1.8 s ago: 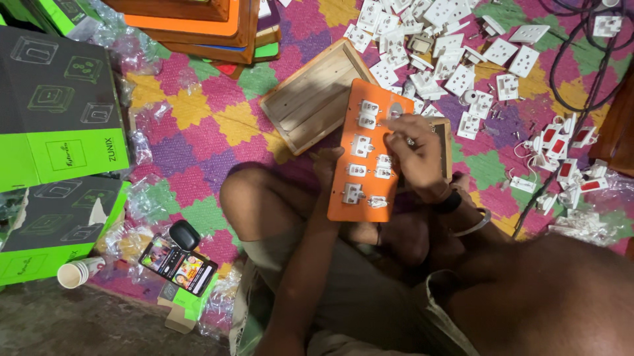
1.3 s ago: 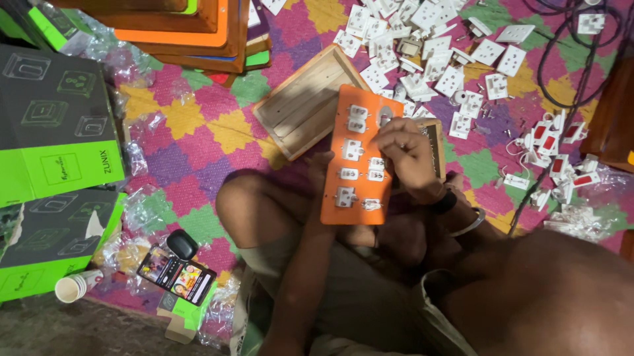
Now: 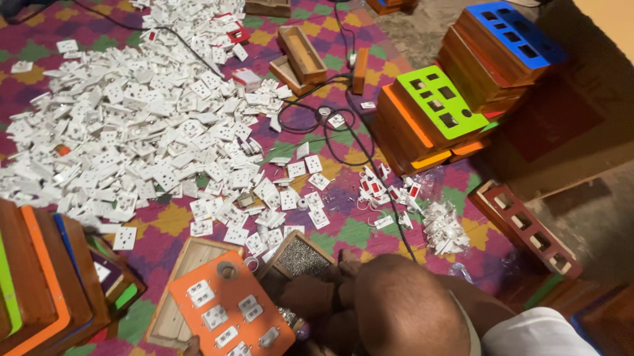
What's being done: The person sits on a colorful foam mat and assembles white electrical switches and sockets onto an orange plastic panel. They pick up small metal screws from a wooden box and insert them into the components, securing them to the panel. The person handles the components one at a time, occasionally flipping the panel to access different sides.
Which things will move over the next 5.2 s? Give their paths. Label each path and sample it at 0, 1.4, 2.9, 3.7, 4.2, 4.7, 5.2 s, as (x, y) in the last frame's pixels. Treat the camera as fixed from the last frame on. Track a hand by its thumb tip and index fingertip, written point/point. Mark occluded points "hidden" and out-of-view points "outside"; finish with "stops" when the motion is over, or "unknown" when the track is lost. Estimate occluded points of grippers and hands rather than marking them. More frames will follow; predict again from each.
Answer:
orange switch panel: (230, 309) (257, 316) hidden (269, 316) (263, 322) (247, 335) (252, 315)
left hand: (202, 300)/(217, 279) (234, 331)/(250, 306) unknown
right hand: (262, 300)/(260, 304) (226, 291)/(223, 290) (239, 300)/(234, 290) (234, 270)/(234, 273) (228, 282)/(236, 284) (228, 282)/(235, 274) (258, 271)/(243, 267)

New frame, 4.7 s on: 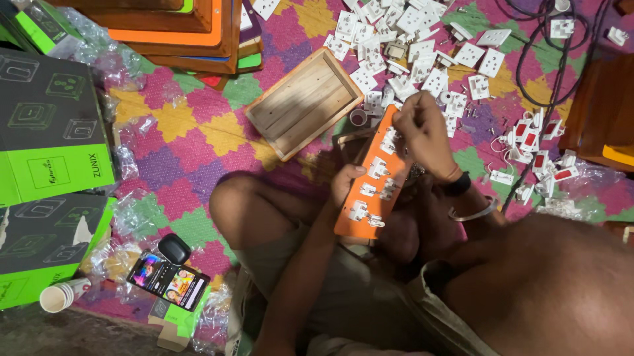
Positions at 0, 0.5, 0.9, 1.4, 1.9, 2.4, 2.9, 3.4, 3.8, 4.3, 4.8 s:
orange switch panel: (374, 174) (357, 159) (363, 159) (370, 169) (378, 173) (365, 179) (371, 181) (372, 185) (375, 180) (370, 165) (362, 146)
left hand: (359, 169)/(390, 137) (330, 151)/(344, 148) (339, 153)/(362, 143) (352, 156)/(380, 151) (362, 161)/(393, 144) (343, 162)/(366, 157) (351, 165)/(374, 157) (354, 167)/(379, 164) (357, 162)/(388, 152) (349, 156)/(387, 141) (380, 161)/(370, 114)
right hand: (393, 116)/(402, 115) (427, 131)/(417, 115) (416, 131)/(408, 125) (395, 137)/(393, 132) (392, 141)/(389, 134) (395, 140)/(392, 132) (393, 140)/(402, 131) (401, 145)/(412, 132) (400, 133)/(408, 122) (415, 136)/(415, 109) (432, 131)/(450, 103)

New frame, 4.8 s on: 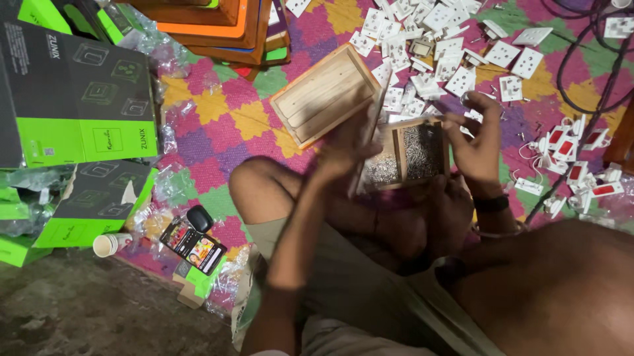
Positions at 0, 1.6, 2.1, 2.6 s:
orange switch panel: (371, 133) hidden outside outside
empty wooden switchboard box: (324, 95) hidden outside outside
right hand: (447, 125)/(467, 97) (441, 167)/(449, 157) (446, 174)/(452, 165) (443, 169)/(449, 159)

